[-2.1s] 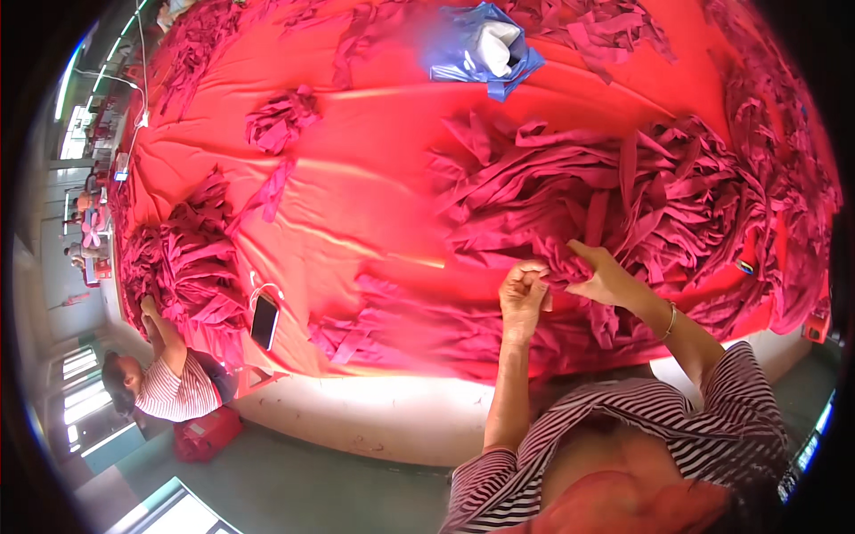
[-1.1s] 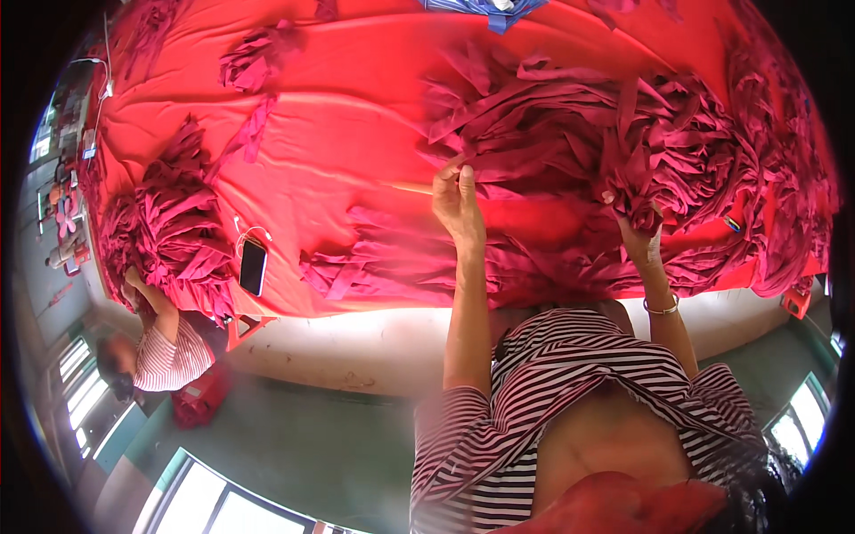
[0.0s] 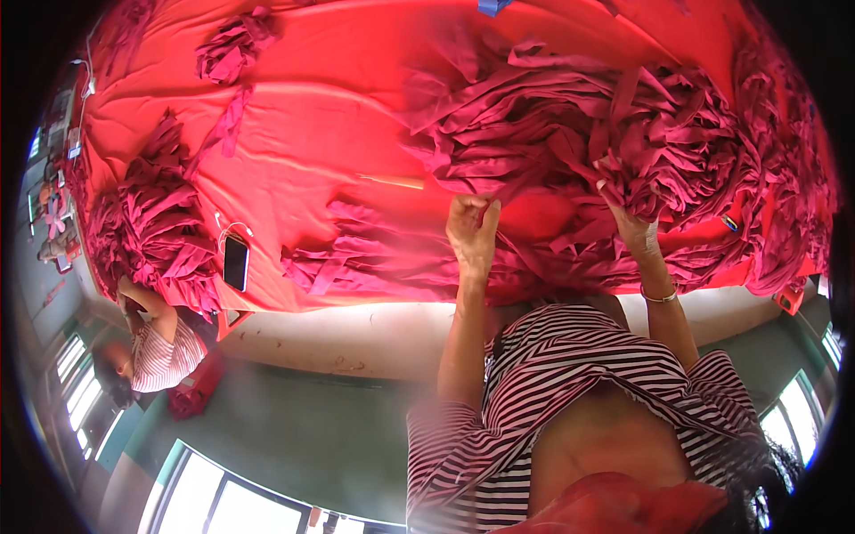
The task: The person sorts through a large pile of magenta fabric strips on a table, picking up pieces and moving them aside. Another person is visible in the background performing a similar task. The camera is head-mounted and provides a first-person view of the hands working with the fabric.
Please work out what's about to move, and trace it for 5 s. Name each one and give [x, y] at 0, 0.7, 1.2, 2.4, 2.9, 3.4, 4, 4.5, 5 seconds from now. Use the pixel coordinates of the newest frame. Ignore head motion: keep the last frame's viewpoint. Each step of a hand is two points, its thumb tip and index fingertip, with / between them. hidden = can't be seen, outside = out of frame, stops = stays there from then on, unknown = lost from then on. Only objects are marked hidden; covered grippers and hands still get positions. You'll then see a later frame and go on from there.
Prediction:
bunch of magenta fabric strips: [628, 176] [579, 191] [624, 176] [598, 179] [578, 192] [604, 187] [624, 174] [628, 170] [640, 173]
left hand: [499, 205]/[487, 200] [547, 225]/[541, 199] [464, 180]/[454, 173] [496, 211]/[485, 206] [500, 186]/[508, 186] [499, 192]/[503, 200] [434, 166]/[421, 171] [396, 161]/[393, 166] [412, 183]/[417, 180]
right hand: [606, 201]/[610, 175] [568, 226]/[570, 183] [597, 202]/[599, 178] [582, 212]/[578, 185] [577, 221]/[581, 181] [594, 218]/[605, 175] [607, 206]/[611, 178] [620, 201]/[612, 174] [618, 203]/[629, 171]

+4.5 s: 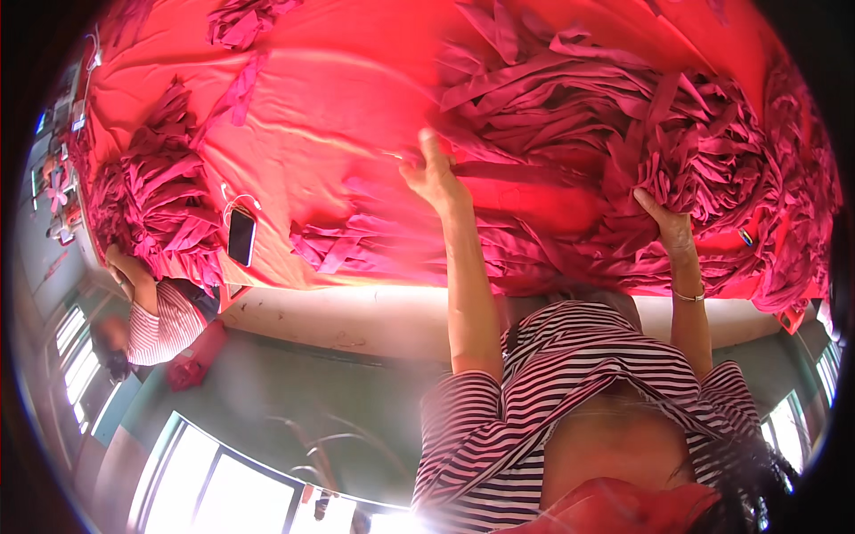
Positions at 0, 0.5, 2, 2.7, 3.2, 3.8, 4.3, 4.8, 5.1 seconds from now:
bunch of magenta fabric strips: [660, 174] [673, 179] [665, 182] [675, 192] [652, 192] [659, 190] [685, 190] [682, 191] [674, 193]
magenta fabric strip: hidden hidden hidden hidden hidden hidden hidden [574, 186] [614, 199]
left hand: [426, 137]/[420, 142] [442, 162]/[446, 159] [409, 195]/[421, 191] [466, 186]/[445, 181] [625, 204]/[623, 182] [574, 171]/[577, 167] [541, 175]/[546, 183] [553, 190]/[546, 182] [613, 209]/[613, 193]
right hand: [648, 203]/[644, 175] [648, 206]/[662, 176] [641, 204]/[652, 173] [664, 212]/[642, 194] [641, 220]/[635, 192] [644, 212]/[645, 190] [668, 228]/[667, 201] [667, 223]/[667, 190] [658, 225]/[659, 198]

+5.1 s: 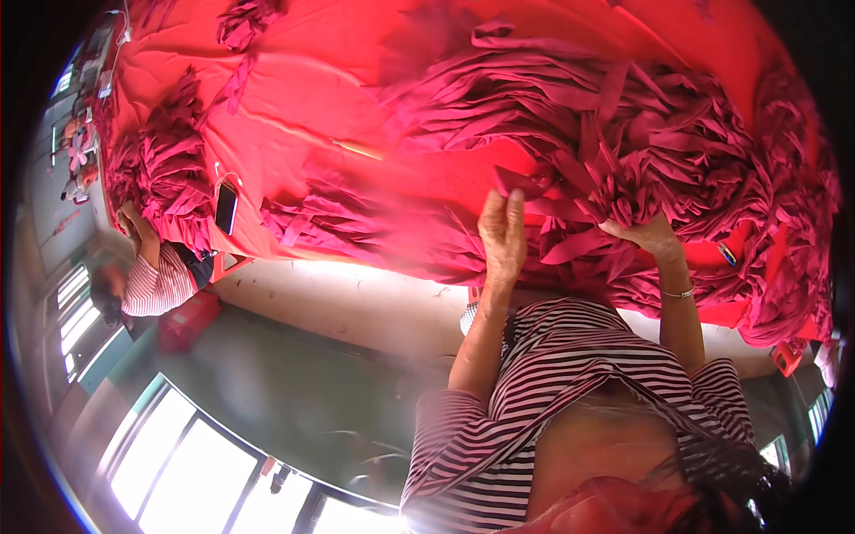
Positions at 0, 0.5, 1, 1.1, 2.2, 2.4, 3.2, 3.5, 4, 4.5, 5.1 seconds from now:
bunch of magenta fabric strips: [625, 191] [630, 199] [630, 201] [631, 204] [631, 216] [628, 215] [612, 222] [606, 216] [612, 218] [606, 209] [605, 199]
left hand: [521, 195]/[524, 179] [483, 140]/[492, 145] [453, 139]/[455, 147] [440, 143]/[445, 154] [443, 125]/[430, 129] [430, 131]/[420, 136] [449, 136]/[439, 137] [485, 176]/[473, 169] [428, 134]/[441, 139] [491, 157]/[497, 145] [561, 182]/[561, 172]
right hand: [606, 225]/[605, 195] [615, 231]/[615, 203] [616, 235]/[613, 208] [614, 237]/[611, 210] [608, 241]/[611, 213] [605, 240]/[604, 209] [599, 261]/[609, 212] [586, 234]/[584, 210] [595, 253]/[610, 206] [585, 229]/[587, 193] [578, 225]/[586, 200]

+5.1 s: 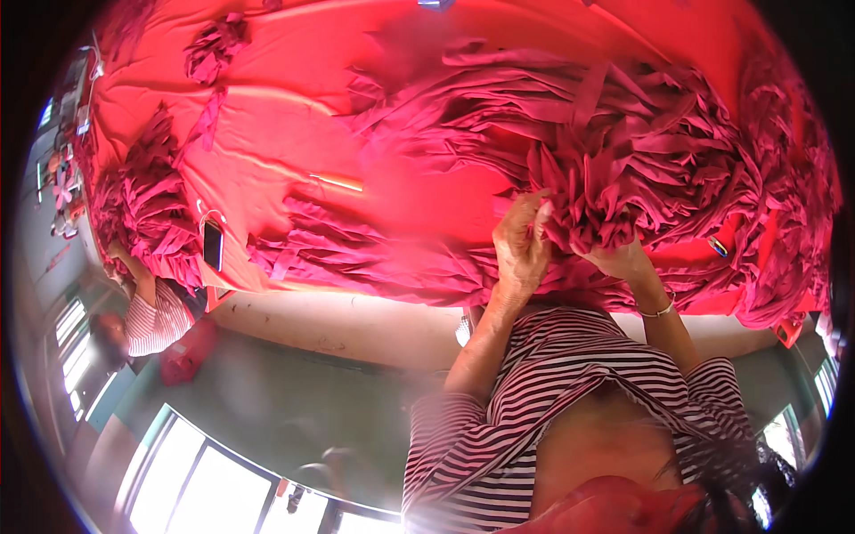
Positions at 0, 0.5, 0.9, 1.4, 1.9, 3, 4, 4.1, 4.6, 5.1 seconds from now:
bunch of magenta fabric strips: [592, 214] [629, 220] [637, 200] [614, 201] [647, 203] [635, 211] [624, 216] [609, 212] [611, 202] [609, 199]
left hand: [546, 208]/[545, 195] [454, 135]/[456, 146] [427, 182]/[429, 190] [567, 205]/[563, 196] [433, 155]/[435, 161] [438, 142]/[450, 145] [456, 173]/[458, 168] [493, 197]/[487, 178] [536, 221]/[537, 183] [560, 234]/[568, 205]
right hand: [566, 242]/[573, 216] [609, 234]/[602, 215] [626, 216]/[617, 199] [608, 223]/[582, 211] [628, 232]/[626, 206] [613, 244]/[612, 209] [606, 244]/[599, 231] [586, 235]/[578, 216] [597, 240]/[585, 226] [603, 229]/[584, 209]

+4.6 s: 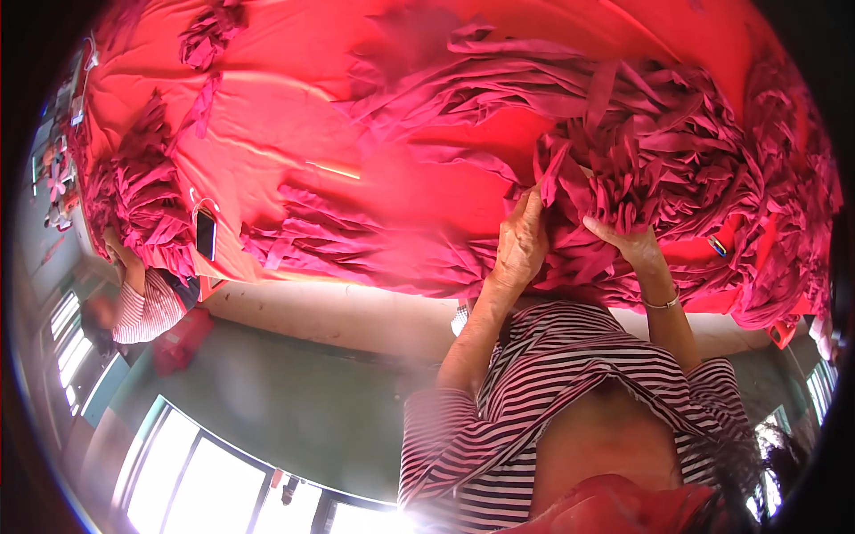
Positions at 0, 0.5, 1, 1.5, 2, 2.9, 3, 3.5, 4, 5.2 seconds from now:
bunch of magenta fabric strips: [615, 198] [612, 194] [628, 206] [600, 192] [609, 204] [595, 201] [613, 198] [630, 209] [624, 207] [623, 190]
left hand: [539, 214]/[543, 176] [563, 229]/[572, 199] [420, 164]/[408, 167] [573, 208]/[571, 202] [477, 100]/[472, 69] [376, 64]/[380, 56] [399, 75]/[403, 68] [558, 164]/[556, 147] [441, 112]/[435, 101] [591, 191]/[588, 202]
right hand: [600, 235]/[588, 221] [606, 224]/[587, 204] [625, 224]/[593, 221] [580, 217]/[582, 209] [611, 255]/[609, 209] [597, 249]/[588, 228] [605, 233]/[588, 224] [627, 229]/[601, 221] [615, 242]/[615, 217] [606, 215]/[600, 191]

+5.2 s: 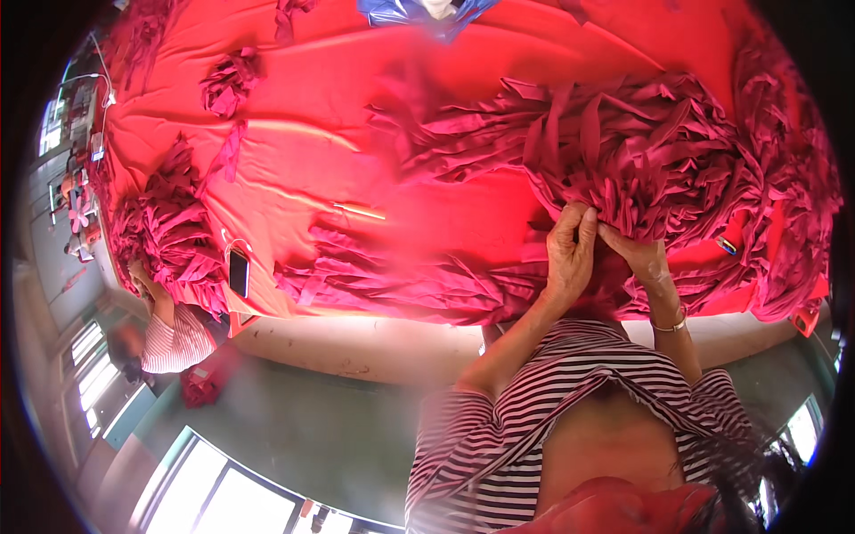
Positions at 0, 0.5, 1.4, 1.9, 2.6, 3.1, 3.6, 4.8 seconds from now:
bunch of magenta fabric strips: [625, 207] [617, 232] [610, 223] [614, 223] [609, 214] [615, 220] [634, 188] [662, 185]
left hand: [593, 213]/[592, 223] [420, 78]/[402, 77] [405, 79]/[390, 88] [377, 140]/[386, 136] [579, 206]/[585, 198] [416, 74]/[404, 82] [555, 140]/[552, 136] [466, 120]/[459, 113]
right hand: [611, 232]/[604, 211] [612, 271]/[620, 233] [600, 268]/[609, 219] [609, 258]/[613, 219] [593, 238]/[594, 209] [610, 246]/[612, 225] [613, 219]/[621, 185] [659, 210]/[648, 194]

